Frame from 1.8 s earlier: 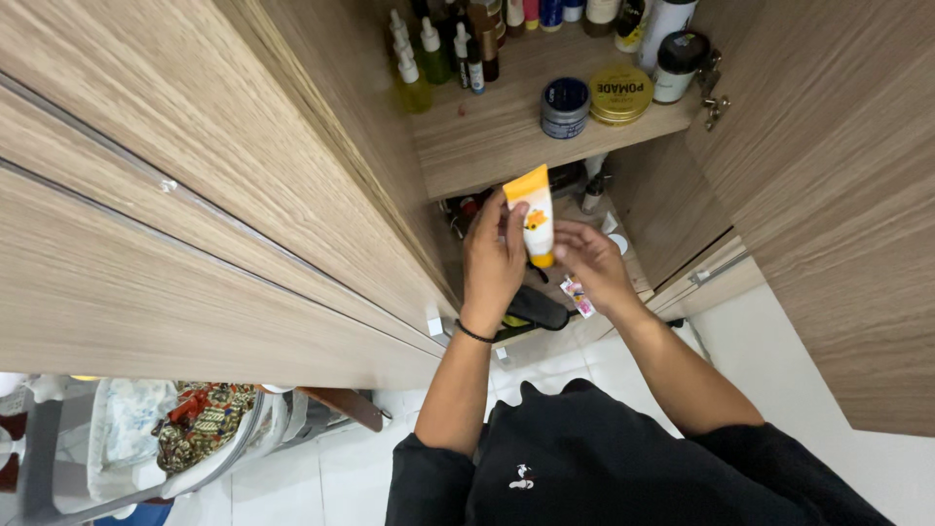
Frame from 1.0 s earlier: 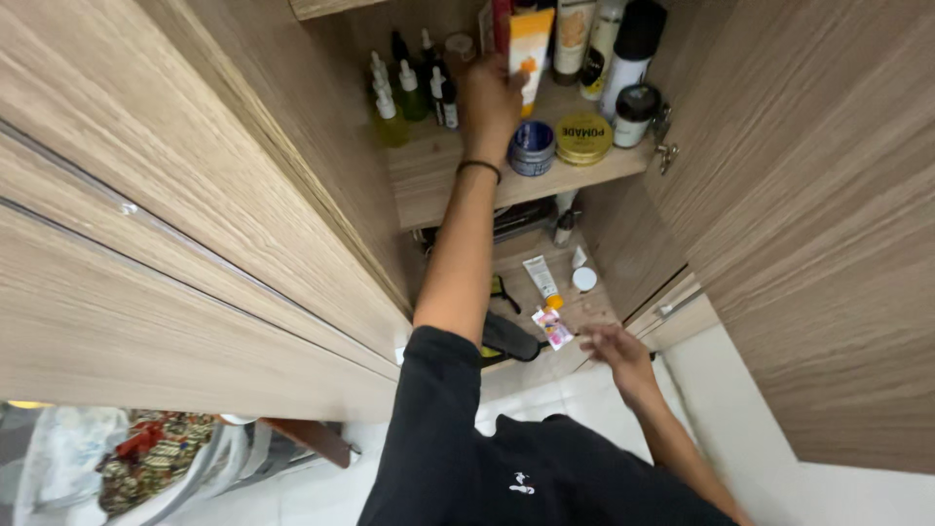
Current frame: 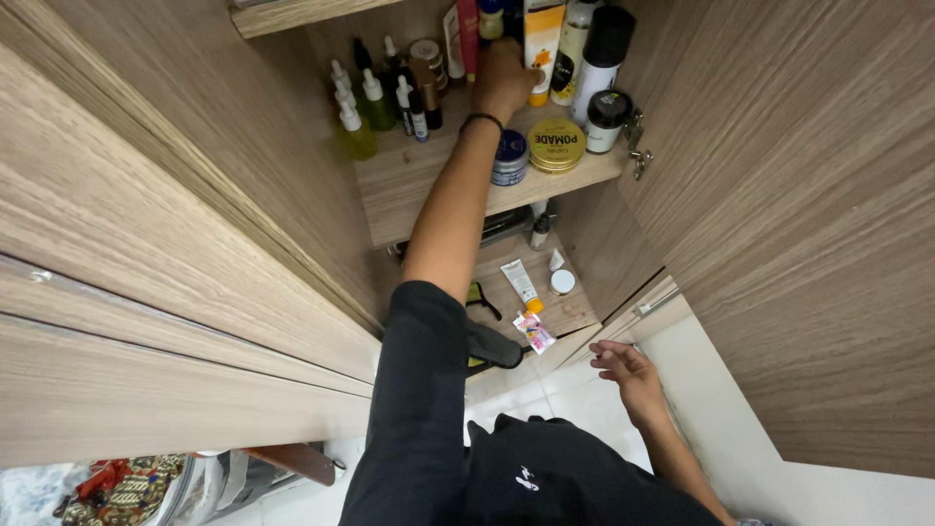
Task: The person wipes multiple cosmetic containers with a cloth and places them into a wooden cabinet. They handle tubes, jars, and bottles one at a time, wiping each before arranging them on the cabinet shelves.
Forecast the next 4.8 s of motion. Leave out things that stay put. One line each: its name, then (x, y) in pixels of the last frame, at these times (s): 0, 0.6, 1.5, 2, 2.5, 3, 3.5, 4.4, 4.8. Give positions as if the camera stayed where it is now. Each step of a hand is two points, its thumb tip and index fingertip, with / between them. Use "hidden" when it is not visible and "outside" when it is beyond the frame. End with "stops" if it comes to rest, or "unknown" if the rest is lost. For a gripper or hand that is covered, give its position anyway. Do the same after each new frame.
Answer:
white and orange tube: (542, 53) (541, 72) stops
white and orange tube: (522, 285) (522, 285) (517, 280) (488, 339) (464, 324) (474, 316) (559, 340) (466, 326) (541, 362)
grey and yellow-green cloth: (489, 342) (489, 342) (489, 342) (489, 342) (486, 346) (499, 340) (547, 362) (558, 329) (520, 377)
left hand: (540, 76)/(527, 63) (536, 183)/(534, 177) (500, 374)/(488, 356) (501, 352)/(492, 335) (461, 329)/(467, 319) (476, 335)/(470, 308) (542, 377)/(553, 349) (481, 340)/(467, 306) (522, 357)/(503, 329)
right hand: (608, 355)/(600, 346) (589, 351)/(581, 343) (525, 305)/(537, 285) (522, 347)/(513, 336) (500, 354)/(507, 324) (522, 334)/(524, 331) (561, 335)/(570, 295) (620, 310)/(593, 291) (537, 378)/(537, 329)

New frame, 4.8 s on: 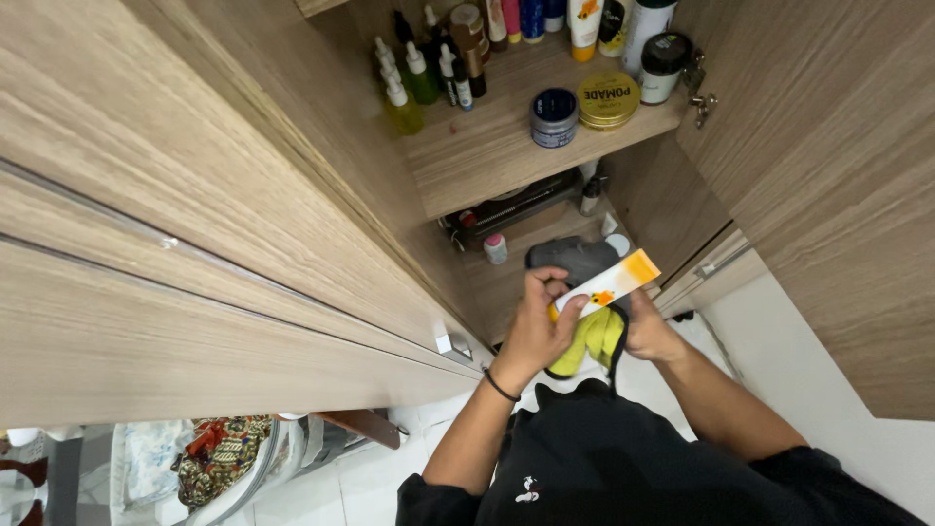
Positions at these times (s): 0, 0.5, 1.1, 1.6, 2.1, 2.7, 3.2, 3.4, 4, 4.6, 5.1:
white and orange tube: (606, 286) (606, 277) (598, 272) (626, 271) (602, 253) (594, 232) (594, 231) (596, 232) (646, 259) (655, 243) (615, 248)
grey and yellow-green cloth: (584, 304) (628, 280) (616, 291) (685, 281) (606, 292) (612, 269) (613, 259) (614, 265) (677, 303) (647, 266) (618, 226)
left hand: (580, 297)/(560, 271) (584, 297)/(547, 248) (569, 286)/(532, 235) (598, 296)/(548, 239) (592, 309)/(561, 257) (581, 295)/(550, 246) (582, 288)/(557, 244) (584, 298)/(564, 256) (601, 323)/(596, 295) (582, 308)/(585, 298) (588, 286)/(594, 283)
right hand: (595, 323)/(593, 275) (655, 262)/(638, 261) (594, 284)/(582, 267) (653, 267)/(634, 262) (596, 274)/(592, 261) (590, 256)/(583, 245) (594, 237)/(576, 238) (588, 253)/(578, 248) (639, 286)/(648, 273) (609, 272)/(600, 256) (622, 199)/(613, 189)

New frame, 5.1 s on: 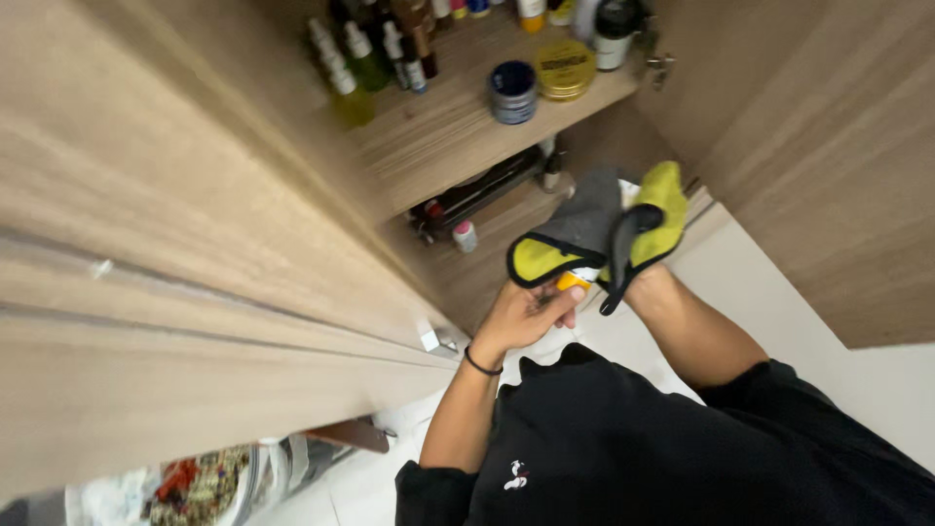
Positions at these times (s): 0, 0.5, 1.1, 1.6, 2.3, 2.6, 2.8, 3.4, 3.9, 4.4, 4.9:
white and orange tube: (599, 248) (565, 205) (545, 248) (579, 226) outside outside outside outside outside outside outside
grey and yellow-green cloth: (606, 234) (601, 264) (600, 259) (636, 255) (677, 284) (689, 287) (689, 286) (685, 289) (692, 286) stops
left hand: (576, 292)/(582, 287) (554, 271)/(572, 259) (539, 237)/(536, 218) (565, 222)/(553, 193) outside outside outside outside outside outside (586, 6)/outside
right hand: (602, 196)/(591, 185) (571, 258)/(569, 210) (564, 276)/(557, 235) (612, 242)/(620, 220) (680, 274)/(683, 257) (693, 277)/(696, 259) (694, 278)/(696, 260) (689, 281)/(692, 263) (696, 278)/(699, 260) stops

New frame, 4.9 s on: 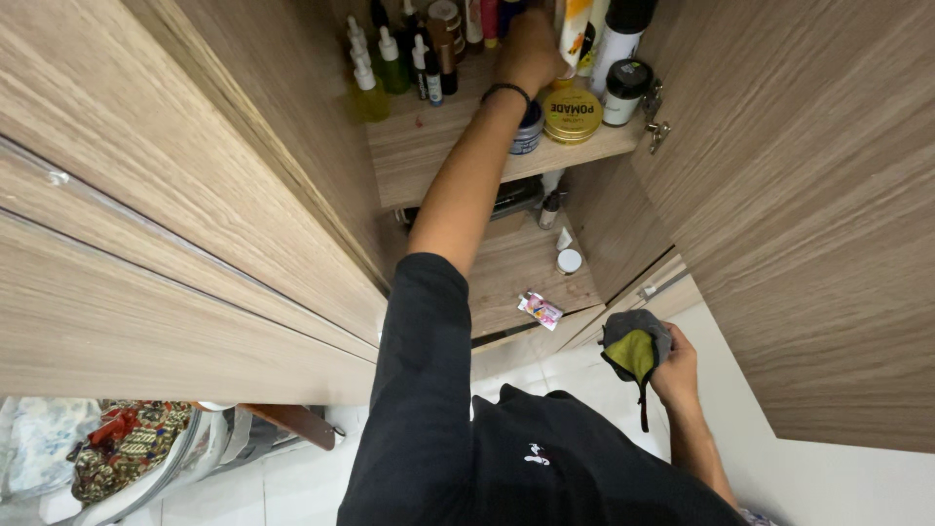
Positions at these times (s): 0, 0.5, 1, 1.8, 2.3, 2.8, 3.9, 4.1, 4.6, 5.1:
white and orange tube: (576, 32) (593, 38) (583, 42) (567, 62) (567, 62) (564, 49) (556, 39) (542, 39) (542, 39) hidden
grey and yellow-green cloth: (634, 346) (634, 348) (631, 346) (587, 207) (518, 164) (535, 115) (532, 117) (532, 105) (522, 331) (473, 300)
left hand: (572, 71)/(554, 29) (570, 35)/(569, 22) (562, 19)/(558, 22) (562, 186)/(564, 153) (471, 113)/(463, 95) (535, 24)/(535, 25) (545, 36)/(534, 40) (522, 2)/(517, 13) (526, 297)/(520, 288) (512, 301)/(505, 276)
right hand: (642, 339)/(646, 325) (639, 343)/(645, 325) (636, 339)/(641, 324) (572, 210)/(588, 173) (551, 72)/(544, 44) (575, 21)/(581, 5) (580, 18)/outside outside (526, 317)/(522, 293) (551, 382)/(556, 365)

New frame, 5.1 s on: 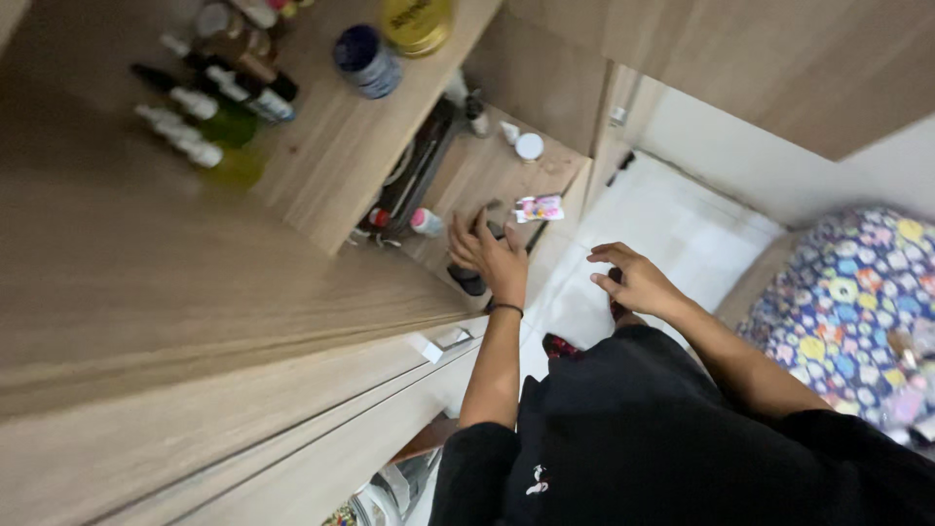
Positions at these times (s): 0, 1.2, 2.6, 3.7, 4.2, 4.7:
dark pump bottle and blue-white bottle bunch: hidden outside outside (925, 465) (886, 476) (835, 470)
small cream tube and light blue bottle bunch: hidden hidden (846, 422) (821, 423) (793, 432) (789, 411)
left hand: (513, 231)/(492, 213) (729, 320)/(723, 282) (818, 425)/(823, 367) (805, 428)/(808, 384) (783, 443)/(787, 429) (786, 432)/(784, 418)
right hand: (596, 280)/(591, 261) (817, 329)/(828, 310) (866, 453)/(934, 472) (855, 448)/(873, 446) (826, 456)/(833, 440) (808, 436)/(794, 422)

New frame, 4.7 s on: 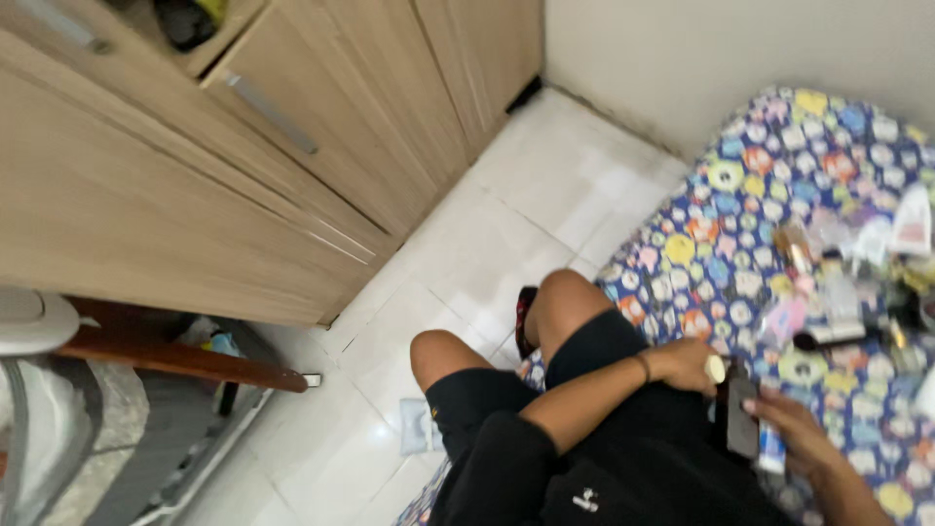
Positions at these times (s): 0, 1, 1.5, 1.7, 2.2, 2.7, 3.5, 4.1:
dark pump bottle and blue-white bottle bunch: (749, 421) outside outside outside outside stops
small cream tube and light blue bottle bunch: (714, 370) (97, 3) outside outside outside stops
clear pink bottle: (783, 319) (783, 319) (783, 319) (783, 319) (783, 319) (783, 319) (783, 319) (757, 391)
dark brown bottle with white label: (830, 336) (830, 336) (830, 336) (830, 336) (830, 336) (830, 336) (830, 336) (931, 395)
left hand: (713, 399)/(712, 382) (204, 23)/(162, 6) (230, 33)/(172, 21) (240, 52)/(184, 23) (220, 37)/outside (560, 76)/outside (707, 315)/(719, 276) (773, 413)/(768, 353)
right hand: (742, 402)/(729, 389) outside (227, 15)/outside (234, 35)/outside (362, 98)/(352, 59) (740, 200)/(799, 157) (826, 410)/outside (847, 412)/(910, 406)

